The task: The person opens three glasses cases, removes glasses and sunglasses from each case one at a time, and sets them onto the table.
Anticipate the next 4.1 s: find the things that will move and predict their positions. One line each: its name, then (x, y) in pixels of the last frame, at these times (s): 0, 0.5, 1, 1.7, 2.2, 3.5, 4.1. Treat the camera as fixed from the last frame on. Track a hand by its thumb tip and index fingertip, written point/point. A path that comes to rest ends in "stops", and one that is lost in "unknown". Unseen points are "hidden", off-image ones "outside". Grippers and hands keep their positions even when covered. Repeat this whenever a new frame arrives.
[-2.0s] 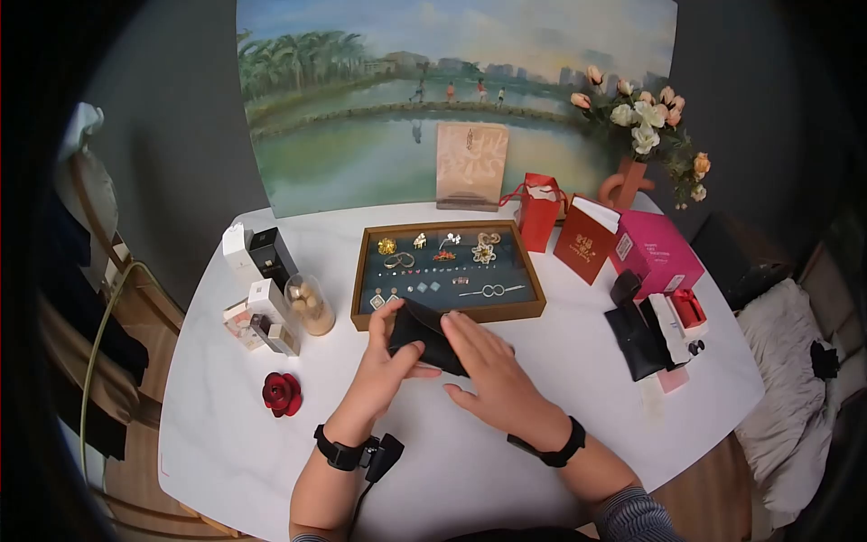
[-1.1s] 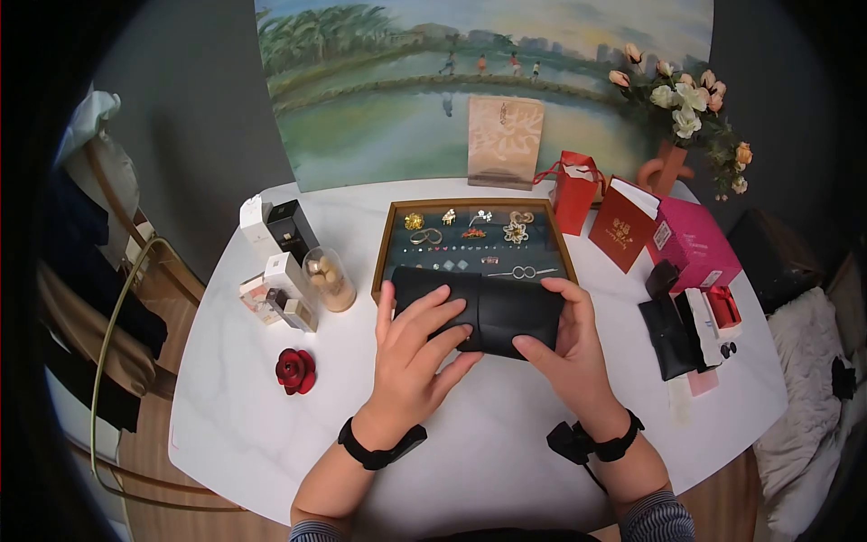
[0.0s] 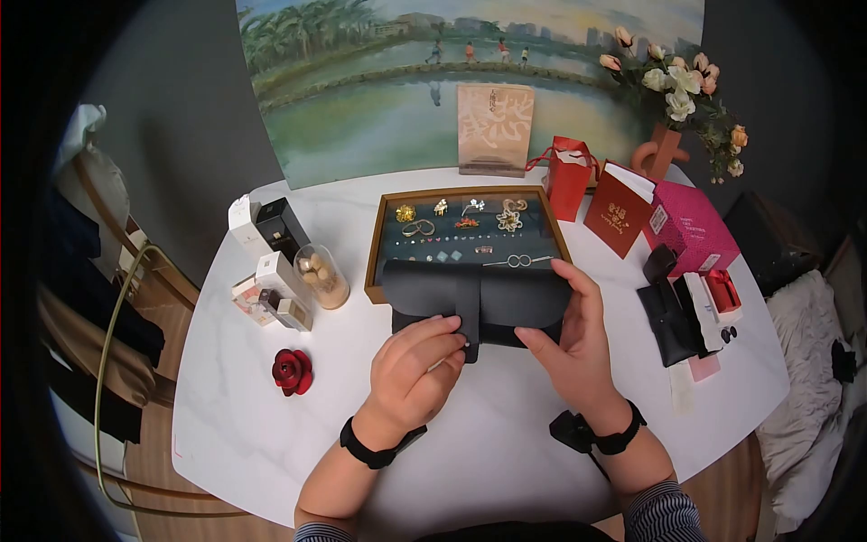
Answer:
black leather glasses case with stud: (475, 304) (478, 334) (485, 314) (452, 334) (459, 335) (487, 351) (486, 358)
left hand: (451, 351)/(449, 361) (442, 337)/(426, 306) (420, 324)/(394, 269) (362, 293)/(388, 295) (407, 324)/(397, 335) (459, 370)/(440, 378) (469, 373)/(449, 377)
right hand: (513, 334)/(547, 260) (513, 349)/(524, 266) (530, 331)/(555, 249) (512, 347)/(537, 264) (512, 338)/(521, 316) (494, 359)/(483, 348) (491, 365)/(489, 355)

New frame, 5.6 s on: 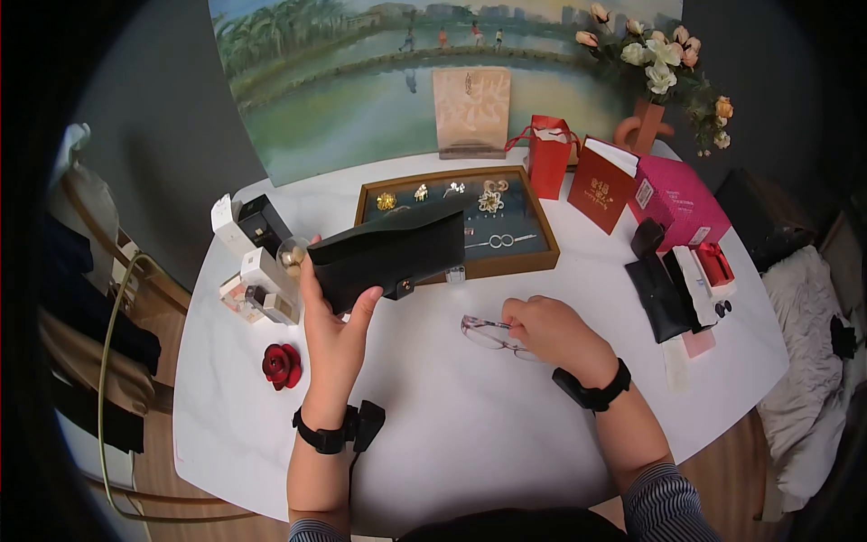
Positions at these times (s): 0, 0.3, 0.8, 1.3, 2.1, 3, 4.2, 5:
black leather glasses case with stud: (389, 256) (371, 283) (404, 282) (422, 292) (439, 308) (392, 306) stops
purple patterned eyeglasses: (499, 337) (497, 345) (493, 341) (501, 345) (477, 364) stops
black leather glasses case with strap: (660, 297) (660, 297) (660, 297) (660, 297) (660, 297) (627, 299) (446, 294) (446, 299)
left hand: (370, 289)/(312, 242) (380, 292)/(321, 239) (377, 290)/(332, 241) (393, 301)/(370, 263) (357, 310)/(356, 291) (353, 308)/(354, 289) (402, 305)/(400, 268) (418, 315)/(390, 253)
right hand: (510, 332)/(510, 323) (503, 339)/(501, 331) (502, 331)/(497, 326) (494, 325)/(501, 322) (487, 366)/(472, 347) (614, 308)/(614, 252) (467, 328)/(479, 273) (476, 316)/(481, 305)

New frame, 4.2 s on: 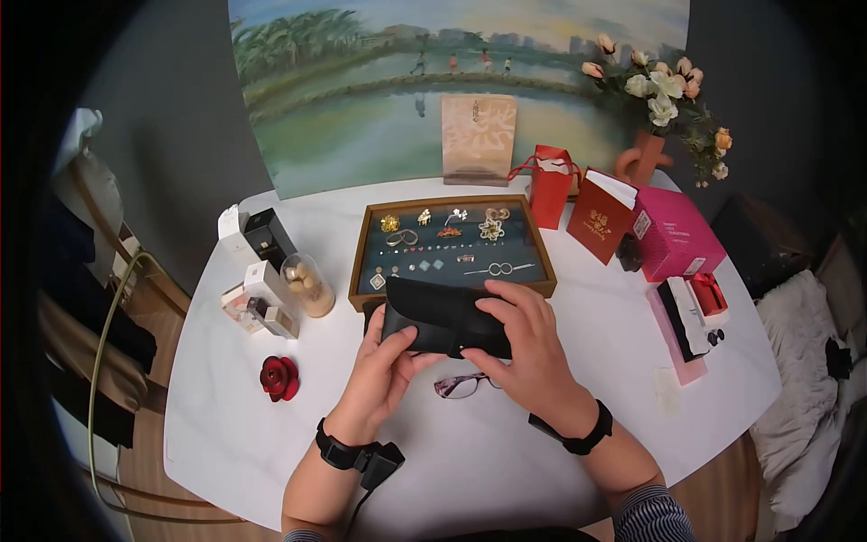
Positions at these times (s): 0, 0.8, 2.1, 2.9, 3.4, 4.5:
black leather glasses case with strap: (447, 321) (447, 325) (491, 327) (483, 328) (468, 311) (390, 280)
dark sunglasses with red arms: hidden hidden (488, 348) (479, 333) (481, 326) (523, 330)
left hand: (404, 328)/(403, 292) (419, 339)/(394, 278) (441, 379)/(441, 307) (422, 369)/(435, 310) (424, 365)/(423, 295) (371, 337)/(335, 258)
right hand: (466, 354)/(479, 303) (474, 343)/(480, 332) (547, 286)/(548, 262) (508, 332)/(498, 316) (521, 311)/(517, 300) (539, 321)/(538, 317)

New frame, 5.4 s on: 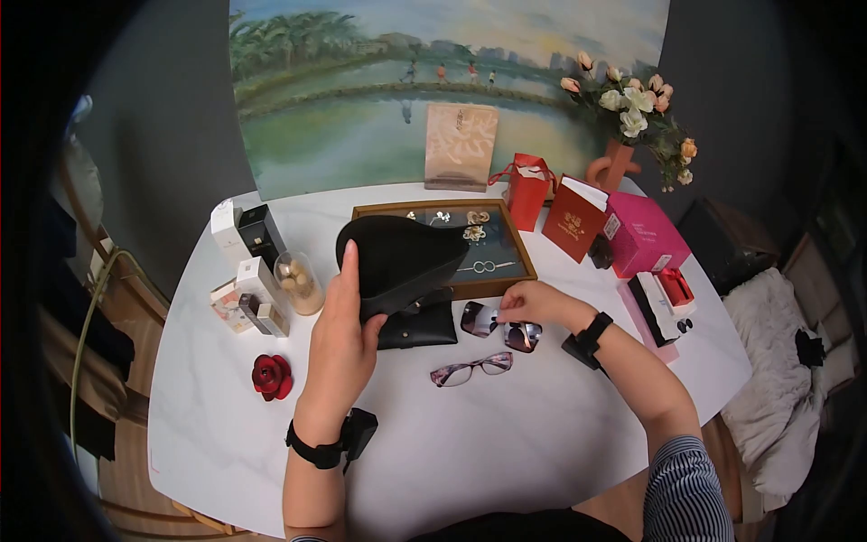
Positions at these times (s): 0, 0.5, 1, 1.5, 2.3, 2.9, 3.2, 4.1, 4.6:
black leather glasses case with strap: (402, 262) (444, 280) (404, 303) (398, 344) (369, 363) (354, 353) stops
dark sunglasses with red arms: (501, 327) (500, 329) (520, 328) (519, 319) stops
small dark brown glasses case: (601, 252) (601, 252) (601, 252) (603, 249) (598, 256) (555, 249) (413, 298) (451, 325) (457, 321)
left hand: (377, 322)/(348, 243) (380, 327)/(357, 279) (351, 311)/(322, 259) (406, 354)/(411, 338) (369, 335)/(358, 340) (410, 328)/(407, 287) (405, 323)/(387, 265) (400, 329)/(410, 291) (418, 332)/(432, 323)
right hand: (496, 320)/(501, 314) (504, 328)/(497, 317) (516, 320)/(508, 305) (593, 266)/(593, 243) (595, 270)/(593, 263) (559, 301)/(554, 271) (442, 344)/(421, 325) (456, 351)/(447, 300) (462, 352)/(448, 300)

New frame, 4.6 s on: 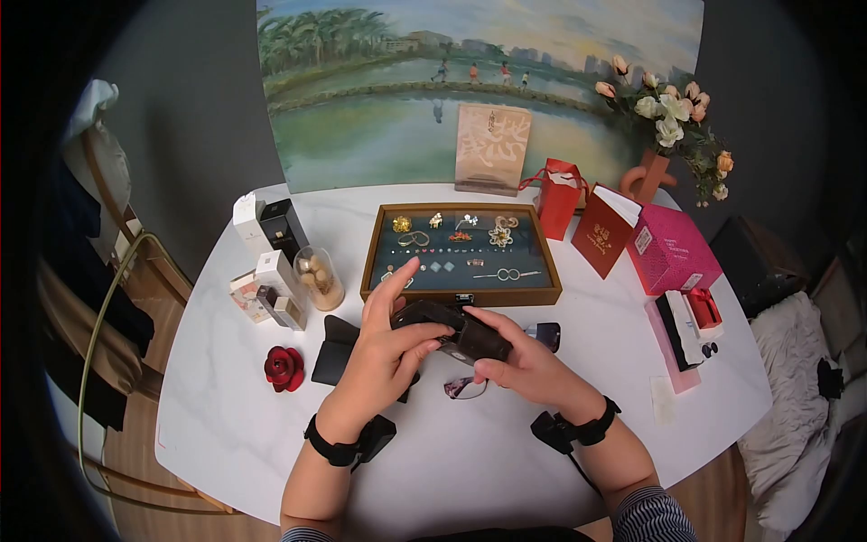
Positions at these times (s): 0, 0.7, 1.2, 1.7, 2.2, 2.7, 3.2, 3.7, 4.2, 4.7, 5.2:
small dark brown glasses case: (465, 336) (485, 343) (588, 283) (604, 305) stops
folding metal-frame glasses: hidden (448, 337) (423, 318) (435, 324) (457, 337) (467, 340) (469, 359) (460, 343) (459, 339) (456, 337) (462, 350)
left hand: (427, 341)/(442, 334) (423, 329)/(423, 331) (384, 305)/(385, 306) (396, 311)/(400, 311) (418, 322)/(421, 321) (423, 324)/(431, 321) (422, 323)/(428, 313) (421, 323)/(423, 320) (400, 314)/(404, 310) (388, 312)/(389, 305) (411, 319)/(411, 315)
right hand: (470, 367)/(462, 310) (479, 371)/(466, 319) (582, 298)/(591, 268) (606, 289)/(618, 262) (485, 359)/(487, 341) (498, 347)/(499, 343) (492, 359)/(489, 359) (481, 359)/(477, 352) (489, 339)/(482, 330) (493, 332)/(491, 298) (480, 359)/(464, 345)

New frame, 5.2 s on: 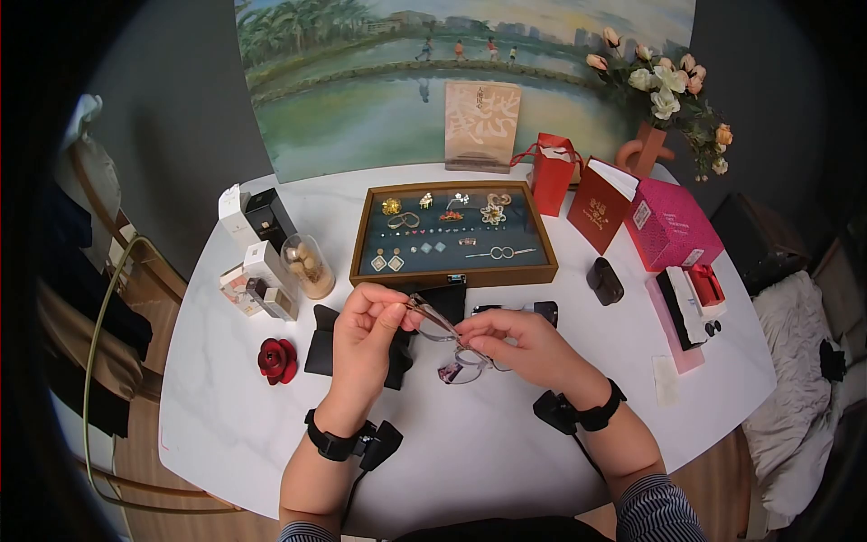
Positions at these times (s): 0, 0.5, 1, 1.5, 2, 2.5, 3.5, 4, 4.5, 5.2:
folding metal-frame glasses: (451, 333) (459, 338) (438, 334) (460, 328) (465, 328) (466, 325) (469, 332) (468, 328) (463, 328) (452, 341)
left hand: (395, 303)/(395, 298) (389, 301)/(391, 297) (373, 294)/(373, 287) (396, 312)/(391, 300) (421, 336)/(434, 324) (400, 330)/(424, 322) (408, 331)/(409, 317) (408, 312)/(399, 311) (395, 302)/(387, 298) (379, 296)/(388, 299)
right hand: (471, 342)/(454, 328) (479, 336)/(459, 325) (499, 313)/(491, 306) (517, 279)/(516, 283) (511, 293)/(515, 293) (534, 280)/(532, 283) (513, 288)/(522, 298) (518, 283)/(521, 292) (515, 285)/(522, 297) (505, 293)/(514, 308)

